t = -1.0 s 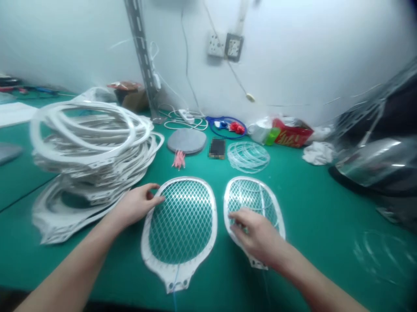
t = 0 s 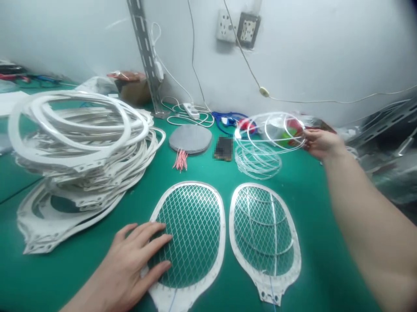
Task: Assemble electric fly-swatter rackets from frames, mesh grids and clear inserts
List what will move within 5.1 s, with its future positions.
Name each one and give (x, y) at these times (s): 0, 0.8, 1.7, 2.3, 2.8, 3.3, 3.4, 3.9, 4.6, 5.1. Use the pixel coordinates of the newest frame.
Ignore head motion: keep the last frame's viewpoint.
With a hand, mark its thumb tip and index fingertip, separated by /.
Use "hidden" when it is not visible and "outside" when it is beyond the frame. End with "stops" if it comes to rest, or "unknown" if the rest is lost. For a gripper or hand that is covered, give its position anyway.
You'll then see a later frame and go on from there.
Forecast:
clear ribbed plastic insert: (270, 132) (191, 233) (198, 237) (200, 234) (196, 231) (194, 228) stops
left hand: (170, 260)/(173, 240) (161, 271)/(171, 241) (162, 273)/(171, 243) (162, 273)/(169, 241) (161, 273)/(168, 241) (140, 300)/(151, 275) (140, 309)/(150, 295) outside outside/(175, 310) outside/(173, 307)
right hand: (301, 132)/(299, 137) (202, 184)/(198, 184) (202, 190)/(193, 191) (202, 185)/(197, 186) (203, 188)/(197, 188) (211, 192)/(198, 188) (211, 192)/(198, 188) (210, 192)/(199, 188) stops

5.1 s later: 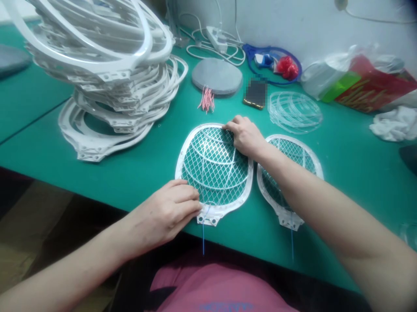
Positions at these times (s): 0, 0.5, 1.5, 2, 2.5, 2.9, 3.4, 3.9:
clear ribbed plastic insert: (214, 166) (213, 167) (214, 163) (210, 156) stops
fine metal mesh grid with red wire: hidden hidden hidden hidden (214, 65) (212, 61) (216, 59) (296, 42)
left hand: (196, 212)/(204, 211) (195, 220)/(204, 211) (201, 212)/(208, 203) (187, 151)/(190, 147) (200, 87)/(196, 95) (201, 62)/(200, 73) (201, 56)/(199, 61) (268, 60)/(270, 61)
right hand: (234, 132)/(223, 130) (234, 131)/(224, 128) (227, 181)/(228, 184) (238, 138)/(233, 134) (234, 122)/(227, 126) (223, 62)/(223, 70) (211, 56)/(211, 69) (347, 52)/(358, 44)

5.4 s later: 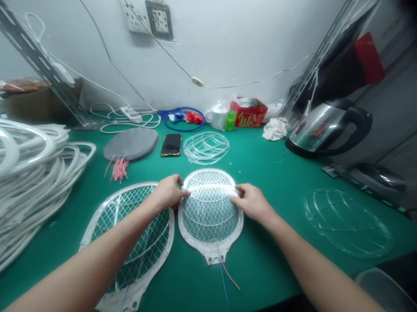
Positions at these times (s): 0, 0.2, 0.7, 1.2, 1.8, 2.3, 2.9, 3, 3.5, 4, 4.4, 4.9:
fine metal mesh grid with red wire: (210, 206) (211, 207) (215, 200) stops
left hand: (191, 193)/(184, 187) (192, 194)/(183, 187) (196, 191)/(204, 189) (219, 226)/(214, 194) (218, 224)/(214, 192) (213, 220)/(211, 194) (207, 212)/(207, 200) (202, 213)/(206, 201) (195, 212)/(196, 202) (200, 209)/(198, 200) (208, 215)/(214, 208) (226, 247)/(218, 224)
right hand: (234, 198)/(234, 189) (233, 198)/(234, 188) (235, 196)/(238, 187) (236, 196)/(239, 189) (236, 196)/(239, 189) (239, 199)/(239, 190) (244, 213)/(242, 205) (244, 213)/(242, 206) (234, 229)/(235, 225) (235, 260)/(231, 263) (227, 266)/(221, 263) (230, 268)/(219, 263)

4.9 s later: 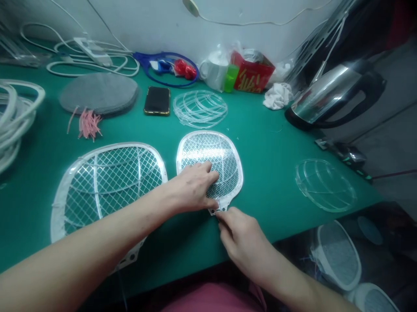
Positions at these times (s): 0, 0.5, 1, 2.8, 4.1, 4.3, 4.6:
white racket frame half with mesh and blue wire: (109, 198) (109, 198) (109, 198) hidden (68, 231) (107, 215) (189, 154)
clear ribbed plastic insert: (109, 195) (109, 195) (109, 195) hidden (69, 227) (133, 186) (189, 151)
right hand: (224, 224)/(213, 220) (227, 226)/(216, 224) (224, 229)/(211, 227) (174, 177)/(183, 158) outside/(64, 165) (26, 182)/(41, 119) (220, 123)/(220, 98)

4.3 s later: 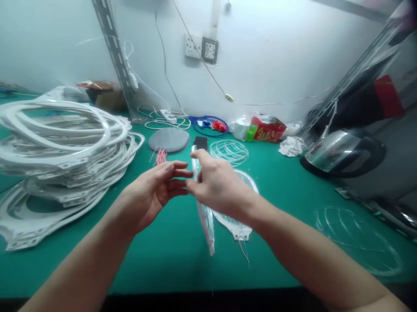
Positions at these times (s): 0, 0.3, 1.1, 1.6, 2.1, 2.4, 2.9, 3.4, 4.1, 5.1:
white racket frame half with mesh and blue wire: (203, 201) (236, 180) (249, 190) (245, 192) (246, 192) (245, 193) (249, 191) stops
clear ribbed plastic insert: (203, 194) (231, 179) hidden hidden hidden hidden hidden hidden hidden hidden
left hand: (172, 165)/(184, 167) (191, 172)/(190, 171) (225, 181)/(218, 177) (224, 187)/(216, 180) (224, 188)/(215, 181) (223, 189)/(214, 183) (224, 189)/(213, 183) (225, 184)/(213, 178) (222, 177)/(217, 172) (237, 173)/(232, 165)
right hand: (187, 180)/(188, 159) (251, 165)/(251, 151) (264, 191)/(262, 187) (261, 195)/(260, 191) (261, 197)/(260, 192) (261, 197)/(260, 192) (262, 197)/(263, 195) (260, 192)/(260, 190) (256, 183)/(254, 178) (245, 177)/(245, 169)

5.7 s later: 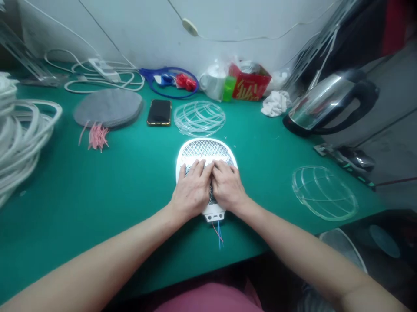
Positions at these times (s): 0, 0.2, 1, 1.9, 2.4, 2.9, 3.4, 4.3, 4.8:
white racket frame half with mesh and blue wire: (207, 173) (207, 173) (207, 173) (141, 181) (141, 181) (158, 185) (155, 184) (172, 188) (167, 165)
white racket frame half with mesh and ribbed insert: (207, 175) (207, 175) (207, 175) (70, 210) (87, 208) (122, 204) (123, 203) (139, 210) hidden
left hand: (208, 180)/(213, 163) (202, 181)/(204, 163) (207, 150)/(208, 141) (88, 197)/(112, 176) (40, 209)/(71, 181) (133, 204)/(135, 183) (113, 202)/(121, 182) (137, 219)/(152, 188) unknown
right hand: (214, 176)/(208, 166) (208, 188)/(202, 170) (211, 149)/(212, 139) (145, 195)/(128, 165) (181, 175)/(178, 146) (180, 194)/(174, 186) (166, 196)/(161, 165) (155, 215)/(151, 183) unknown

